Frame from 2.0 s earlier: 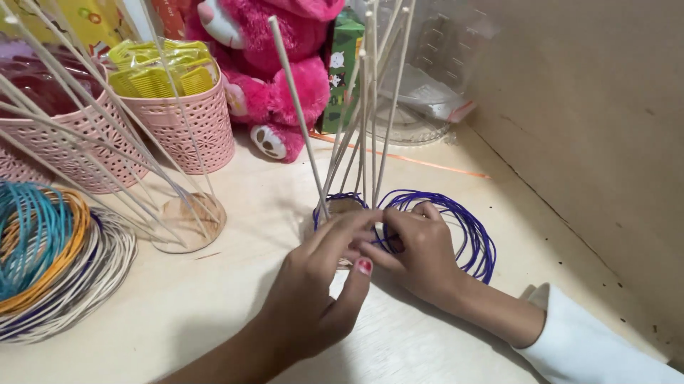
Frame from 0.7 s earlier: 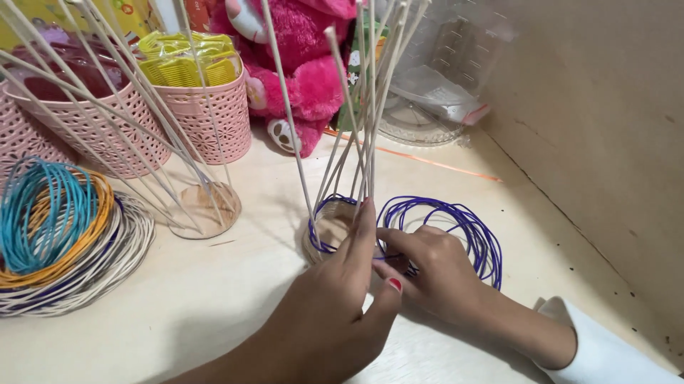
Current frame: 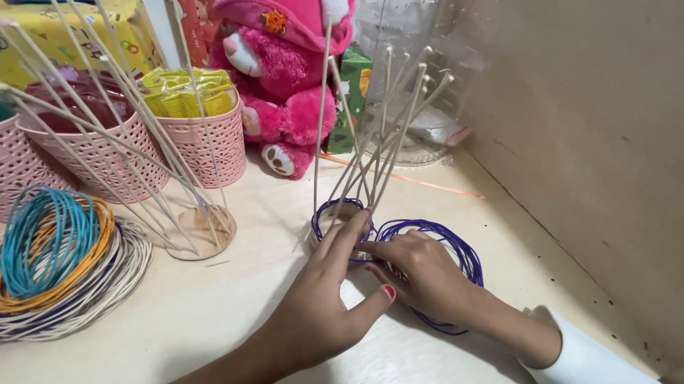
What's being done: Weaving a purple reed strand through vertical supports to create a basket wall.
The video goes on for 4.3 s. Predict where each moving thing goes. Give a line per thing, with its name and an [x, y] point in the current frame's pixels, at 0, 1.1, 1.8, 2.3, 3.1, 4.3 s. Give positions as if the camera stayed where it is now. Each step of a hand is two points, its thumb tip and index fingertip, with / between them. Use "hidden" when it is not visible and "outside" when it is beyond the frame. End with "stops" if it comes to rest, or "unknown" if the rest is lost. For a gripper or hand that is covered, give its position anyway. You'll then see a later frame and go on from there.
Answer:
coil of purple reed: [433, 267] [431, 264] [445, 232] [433, 227] [422, 234] [454, 282]
left hand: [383, 293]/[366, 212] [368, 270]/[368, 206] [365, 275]/[370, 210] [365, 275]/[366, 193] [361, 267]/[363, 210] [346, 254]/[333, 197]
right hand: [370, 264]/[357, 249] [433, 229]/[426, 204] [489, 95]/[477, 97] [474, 142]/[466, 159] [482, 196]/[474, 178] [391, 245]/[393, 248]

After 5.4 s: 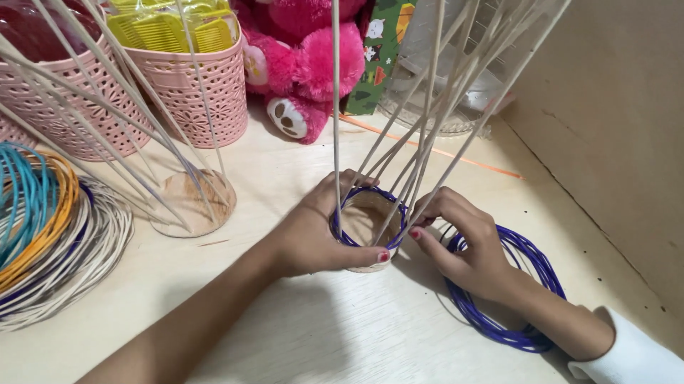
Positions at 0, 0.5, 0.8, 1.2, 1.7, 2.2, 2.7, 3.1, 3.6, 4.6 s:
small woven basket with upright reeds: [369, 225] [364, 228] [369, 221] [383, 212] [386, 213] [402, 226] [399, 225] [395, 220] [402, 210] [408, 215]
coil of purple reed: [502, 288] [502, 285] [506, 286] [512, 296] [522, 303] [528, 310] [525, 308] [541, 319] [608, 305] [573, 275]
left hand: [384, 259]/[375, 188] [381, 255]/[361, 188] [361, 235]/[349, 146] [395, 257]/[394, 255] [451, 286]/[406, 188] [467, 256]/[405, 130] [468, 255]/[451, 168] [453, 269]/[457, 177] [445, 280]/[471, 182] [436, 274]/[465, 169]
right hand: [411, 228]/[418, 227] [404, 237]/[416, 219] [406, 246]/[404, 212] [409, 244]/[406, 221] [405, 240]/[400, 219] [402, 241]/[403, 222] [401, 235]/[401, 221] [467, 250]/[457, 190] [631, 197]/[653, 126] outside/[654, 42]

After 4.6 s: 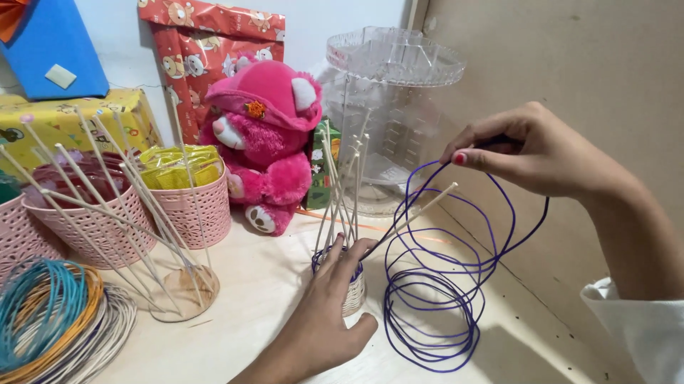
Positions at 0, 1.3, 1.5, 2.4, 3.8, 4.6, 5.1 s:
small woven basket with upright reeds: [340, 277] [338, 273] [331, 275] [343, 285] [351, 294] [343, 293] [354, 285]
coil of purple reed: [436, 301] [398, 316] [400, 316] [410, 309] [421, 316] [411, 311] [423, 319]
left hand: [365, 319]/[373, 241] [335, 288]/[338, 250] [316, 252]/[300, 218] [328, 283]/[326, 265] [343, 302]/[341, 263] [337, 309]/[346, 260] [344, 293]/[354, 290]
right hand: [455, 160]/[446, 162] [378, 265]/[365, 247] [363, 278]/[353, 257] [370, 296]/[365, 282] [386, 300]/[379, 288] [377, 307]/[369, 293] [365, 299]/[375, 279]

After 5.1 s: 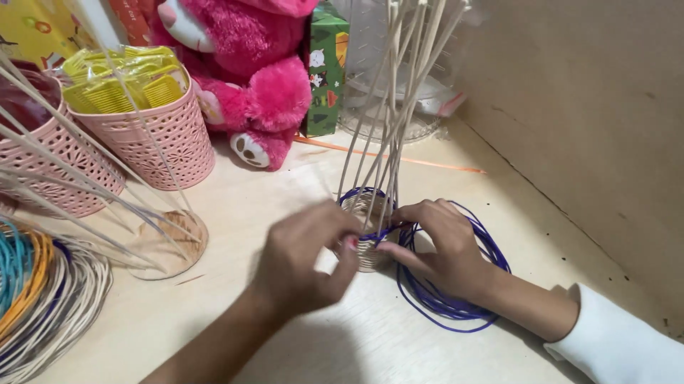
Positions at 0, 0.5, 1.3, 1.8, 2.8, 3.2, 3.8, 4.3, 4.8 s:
small woven basket with upright reeds: [367, 227] [358, 223] [355, 230] [348, 232] [349, 249] [350, 247] [352, 247] [343, 239] [337, 228]
coil of purple reed: [453, 267] [456, 297] [460, 305] [458, 305] [443, 307] [528, 230] [617, 303] [475, 233] [434, 234]
left hand: [356, 240]/[369, 236] [387, 281]/[394, 199] [408, 282]/[376, 184] [408, 213]/[378, 140] [390, 264]/[413, 171] [388, 272]/[417, 174] [386, 270]/[412, 183] [409, 255]/[396, 154] [356, 236]/[373, 192]
right hand: [380, 243]/[394, 220] [392, 239]/[390, 211] [386, 234]/[373, 181] [377, 237]/[361, 191] [422, 261]/[404, 225] [593, 182]/[576, 158] [586, 74]/[558, 60] [481, 179]/[476, 180] [498, 187]/[498, 134]

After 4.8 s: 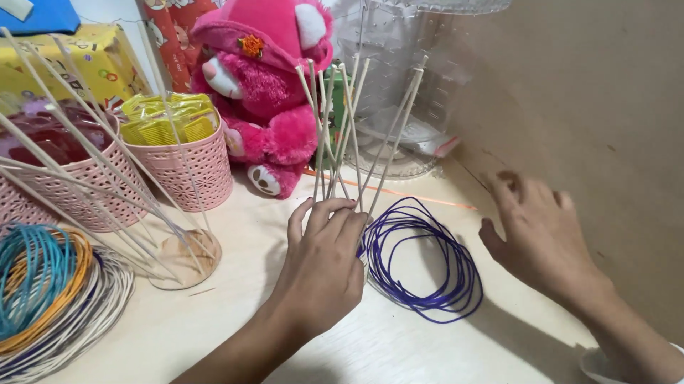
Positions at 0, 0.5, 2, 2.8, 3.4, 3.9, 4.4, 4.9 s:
small woven basket with upright reeds: [337, 251] [341, 254] [338, 253] [336, 257] [327, 266] [329, 257] [328, 266] [317, 263]
coil of purple reed: [422, 259] [422, 276] [427, 274] [432, 294] [431, 304] [432, 310] [431, 312] [437, 313]
left hand: [353, 259]/[370, 220] [343, 261]/[365, 201] [328, 257]/[323, 210] [351, 284]/[366, 247] [367, 263]/[353, 191] [392, 253]/[362, 154] [368, 246]/[354, 188] [353, 270]/[382, 217]
right hand: [484, 222]/[483, 175] [385, 236]/[372, 237] [372, 258]/[366, 247] [373, 267]/[358, 252] [361, 264]/[354, 261] [373, 262]/[355, 259] [362, 264]/[344, 254] [406, 247]/[391, 232]

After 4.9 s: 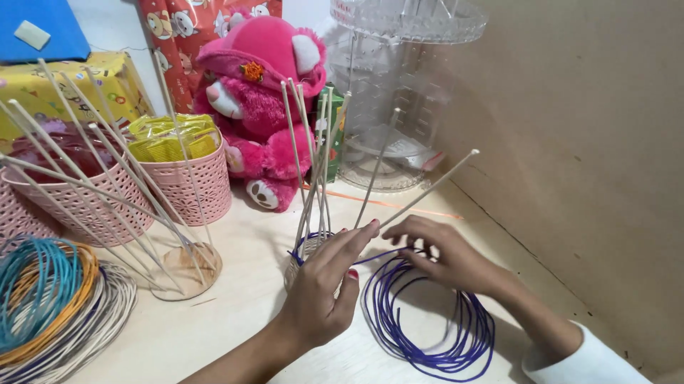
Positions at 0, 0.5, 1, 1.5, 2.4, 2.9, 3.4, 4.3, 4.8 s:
small woven basket with upright reeds: [316, 267] [317, 256] [326, 253] [327, 258] [329, 259] [327, 254] [327, 253] stops
coil of purple reed: [430, 315] [443, 275] [453, 261] [443, 281] [441, 278] [427, 276] [426, 283] stops
left hand: [349, 273]/[375, 223] [349, 272]/[378, 218] [350, 264]/[368, 215] [342, 258]/[369, 229] [333, 251]/[372, 229] [350, 266]/[382, 218] [322, 238]/[352, 211] [330, 245]/[321, 200] [332, 251]/[325, 211]
right hand: [398, 252]/[384, 239] [509, 206]/[502, 194] [490, 130]/[480, 129] [460, 215]/[456, 214] [467, 217]/[465, 215] [399, 236]/[386, 216] [363, 247]/[360, 244] [370, 250]/[344, 246] [365, 244]/[357, 210]

